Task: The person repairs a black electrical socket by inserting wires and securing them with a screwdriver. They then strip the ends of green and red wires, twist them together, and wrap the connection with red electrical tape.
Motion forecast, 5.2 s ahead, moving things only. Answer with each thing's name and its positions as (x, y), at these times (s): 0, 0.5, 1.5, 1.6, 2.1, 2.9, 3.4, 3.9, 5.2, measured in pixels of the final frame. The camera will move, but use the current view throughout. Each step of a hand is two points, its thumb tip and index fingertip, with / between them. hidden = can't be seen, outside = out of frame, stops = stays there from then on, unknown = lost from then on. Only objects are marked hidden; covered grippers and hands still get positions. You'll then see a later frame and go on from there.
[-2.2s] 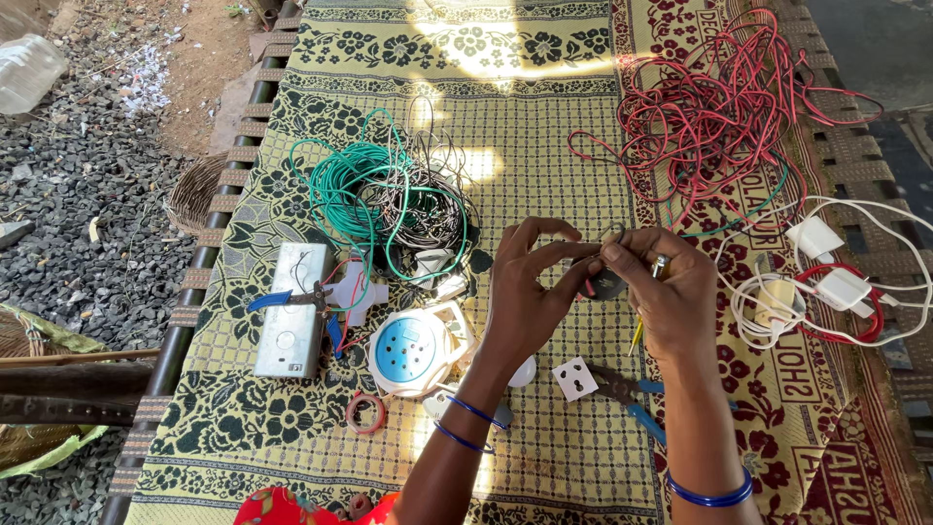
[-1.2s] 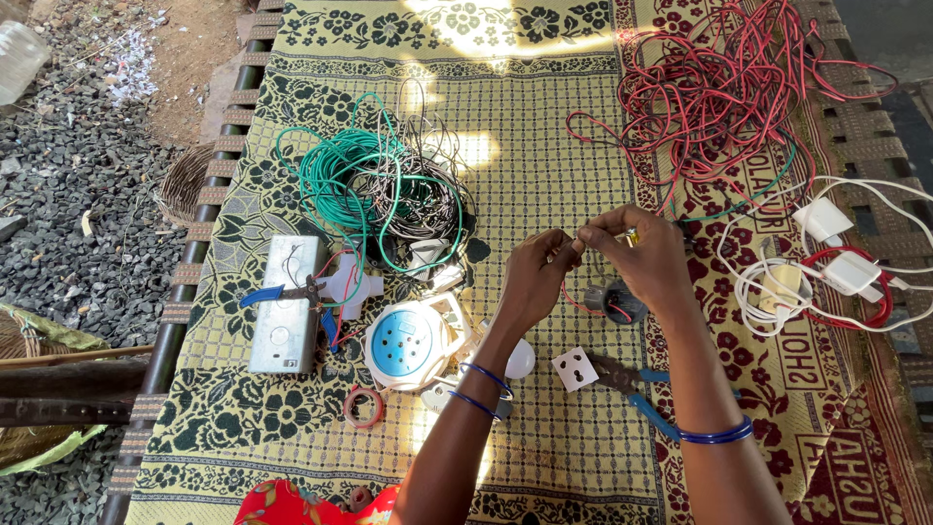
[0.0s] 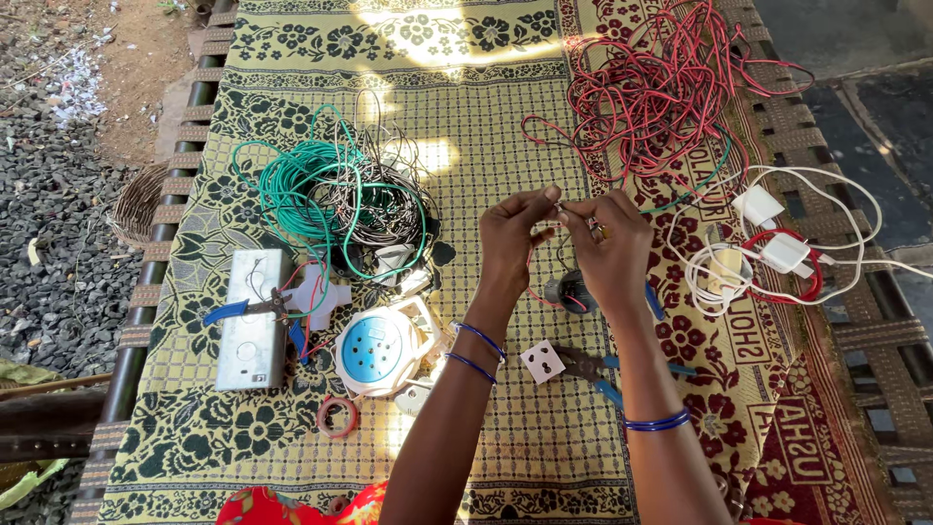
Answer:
black round socket with wire leads: (570, 292) (563, 294) (538, 217) (531, 213) (503, 245) (509, 257) (519, 253) (529, 257) (512, 286)
yellow screwdriver: (595, 229) (583, 231) (668, 226) (669, 218) (715, 251) (704, 285) (701, 325) (685, 351) (683, 255)
left hand: (552, 192)/(553, 197) (546, 188)/(545, 202) (534, 252)/(518, 199) (526, 249)/(509, 193) (497, 270)/(483, 211) (496, 282)/(492, 225) (489, 283)/(487, 223) (516, 280)/(498, 232) (511, 336)/(524, 237)
right hand: (568, 213)/(572, 210) (555, 214)/(559, 210) (627, 176)/(639, 175) (626, 182)/(642, 179) (549, 254)/(540, 252) (555, 301)/(543, 282) (541, 301)/(534, 270) (535, 306)/(543, 293) (600, 267)/(596, 257)

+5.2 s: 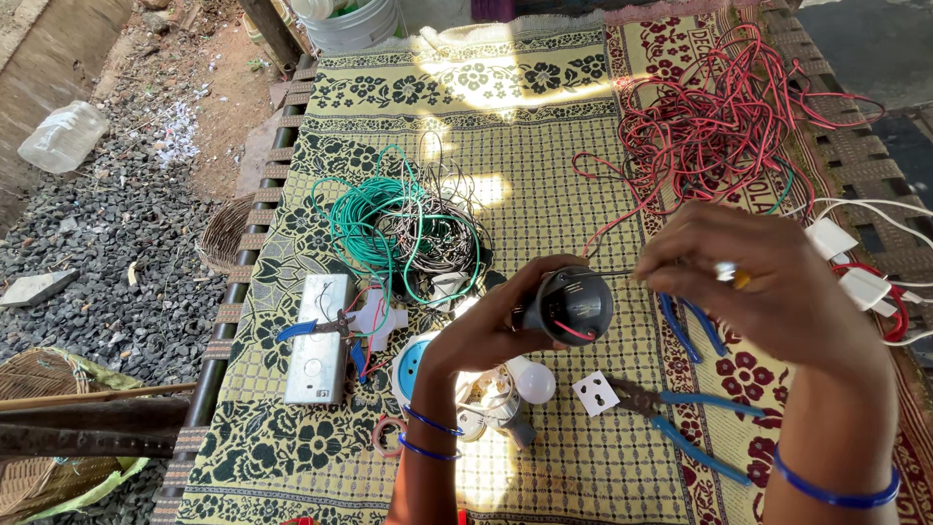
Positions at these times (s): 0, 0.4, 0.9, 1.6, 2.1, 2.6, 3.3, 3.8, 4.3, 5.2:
black round socket with wire leads: (570, 305) (570, 266) (585, 281) (588, 281) (581, 289) (586, 291) (578, 290) (586, 290) stops
yellow screwdriver: (741, 277) (772, 284) (817, 293) (830, 285) (780, 321) (775, 330) (769, 343) hidden hidden (743, 355)
left hand: (568, 354)/(581, 259) (588, 301)/(556, 246) (597, 304)/(565, 259) (593, 306)/(561, 263) (609, 307)/(558, 277) (604, 306)/(556, 277) (602, 307)/(550, 275) (603, 305)/(556, 274) (617, 306)/(559, 275) (615, 303)/(566, 273)
right hand: (656, 288)/(653, 278) (610, 298)/(615, 288) (640, 285)/(630, 274) (633, 297)/(630, 283) (600, 308)/(611, 295) (611, 312)/(616, 297) (605, 322)/(603, 301) (609, 306)/(614, 301) (607, 304)/(610, 298) (604, 294)/(618, 296)

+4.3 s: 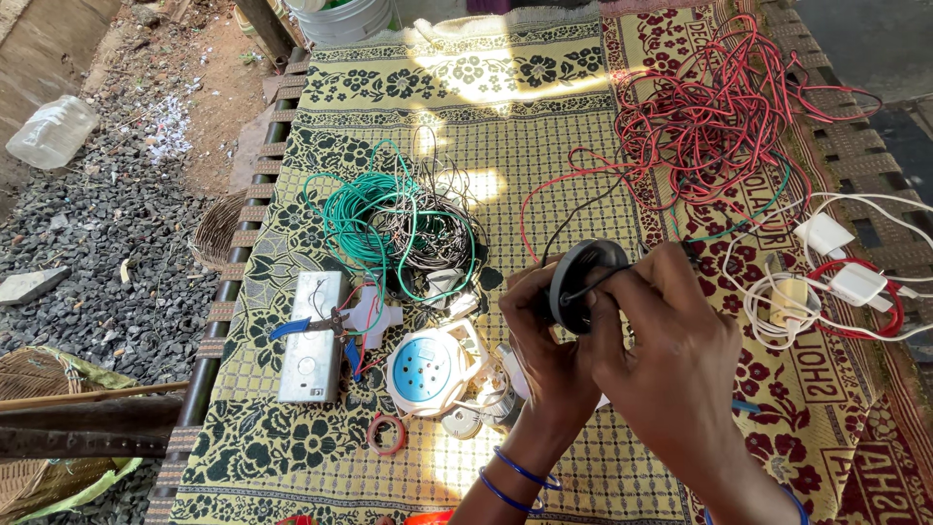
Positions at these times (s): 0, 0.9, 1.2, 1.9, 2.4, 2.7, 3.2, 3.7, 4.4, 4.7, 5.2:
black round socket with wire leads: (585, 286) (584, 282) (562, 254) (580, 264) (599, 269) (596, 263) (559, 218) (572, 202) (579, 244) stops
yellow screwdriver: hidden (739, 351) (697, 312) (636, 257) hidden hidden hidden hidden (774, 139) (736, 183) (675, 252)
left hand: (612, 302)/(555, 271) (610, 299)/(561, 269) (580, 275)/(529, 242) (610, 294)/(553, 231) (625, 296)/(570, 237) (622, 290)/(571, 235) (579, 239)/(546, 198) (581, 231)/(563, 180) (563, 238)/(574, 252) (553, 247)/(573, 245) (557, 252)/(581, 259)
right hand: (602, 300)/(605, 294) (600, 290)/(614, 292) (617, 277)/(593, 242) (598, 257)/(591, 238) (601, 256)/(601, 226) (605, 256)/(605, 234) (642, 231)/(660, 209) (620, 222)/(621, 221) (758, 147)/(764, 136) (758, 166)/(760, 150) (589, 236)/(585, 225)

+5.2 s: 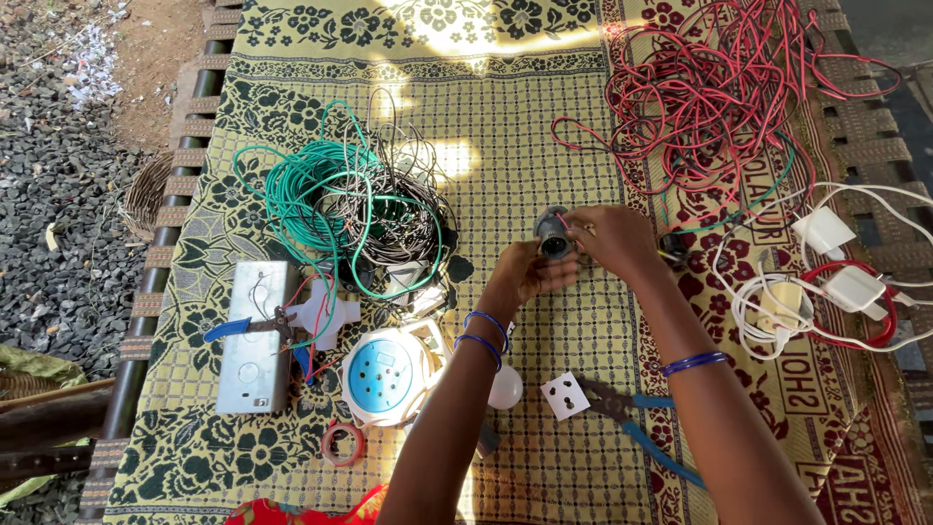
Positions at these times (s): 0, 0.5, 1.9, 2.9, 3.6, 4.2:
black round socket with wire leads: (553, 235) (548, 250) (572, 222) (564, 219) (563, 221) (566, 259)
yellow screwdriver: (666, 255) hidden (666, 243) (676, 231) hidden hidden
left hand: (534, 242)/(561, 251) (545, 270)/(547, 235) (567, 239)/(562, 213) (575, 243)/(558, 212) (569, 250)/(552, 202) (553, 269)/(549, 226)
right hand: (571, 231)/(567, 217) (557, 229)/(549, 228) (579, 210)/(581, 206) (594, 231)/(578, 209) (597, 228)/(593, 213) (596, 261)/(595, 244)

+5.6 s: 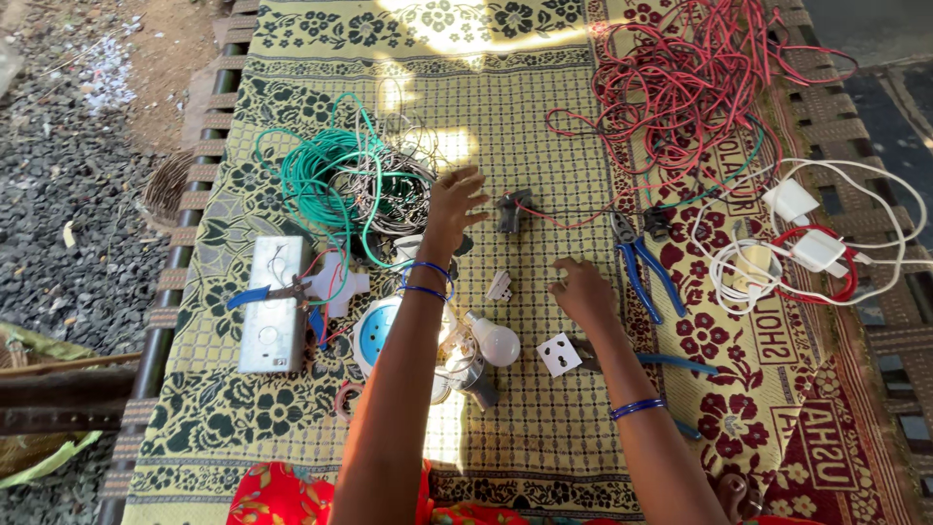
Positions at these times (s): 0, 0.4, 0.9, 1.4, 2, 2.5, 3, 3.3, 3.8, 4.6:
yellow screwdriver: hidden hidden hidden hidden hidden hidden (559, 269) (526, 250) (522, 200) hidden
black wire coil: (397, 201) (397, 201) (397, 201) (397, 201) (397, 201) (428, 186) (411, 35) (476, 96) (492, 72) (562, 60)
tangle of thin dark wire: (388, 176) (388, 176) (388, 176) (388, 176) (418, 184) (408, 163) (416, 86) (471, 153) (447, 160) (466, 139)
loose green wire piece: (375, 201) (375, 201) (375, 201) (375, 201) (375, 201) (396, 159) (401, 51) (447, 108) (460, 125) (451, 186)
grey bulb holder: (407, 248) (407, 248) (407, 217) (407, 179) (466, 257) (478, 296) stops
small white plastic switch piece: (499, 286) (495, 285) (497, 268) (496, 266) (495, 264) (496, 273) (534, 265) stops
left hand: (477, 177)/(476, 168) (383, 177)/(382, 167) (435, 270)/(431, 240) (418, 190)/(406, 183) (415, 215)/(418, 189) (419, 206)/(425, 192) (382, 56)/(369, 31) (420, 109)/(420, 92) (421, 162)/(417, 106) (370, 282)/(371, 279)
right hand: (553, 287)/(560, 267) (485, 301)/(496, 271) (478, 279)/(502, 256) (479, 260)/(479, 236) (497, 275)/(497, 256) (492, 273)/(499, 260) (511, 204)/(519, 192) (491, 190)/(533, 141) (530, 120)/(544, 112) (447, 218)/(452, 204)

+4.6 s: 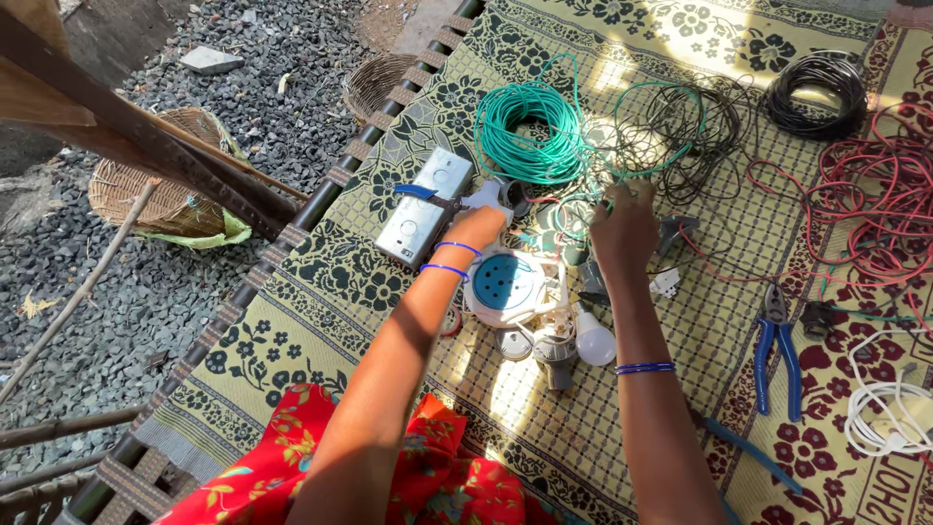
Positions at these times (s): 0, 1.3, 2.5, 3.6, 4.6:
yellow screwdriver: hidden (678, 308) hidden hidden outside
loose green wire piece: (641, 168) (641, 168) (641, 168) (641, 168) (910, 165)
short red wire piece: hidden (652, 211) (691, 175) (416, 22) hidden
left hand: (496, 231)/(498, 229) (541, 56)/(565, 47) (698, 145)/(739, 137) (459, 2)/(508, 35) (656, 221)/(628, 213)
right hand: (604, 206)/(614, 196) (643, 231)/(629, 244) (674, 230)/(666, 231) (631, 232)/(629, 227) outside

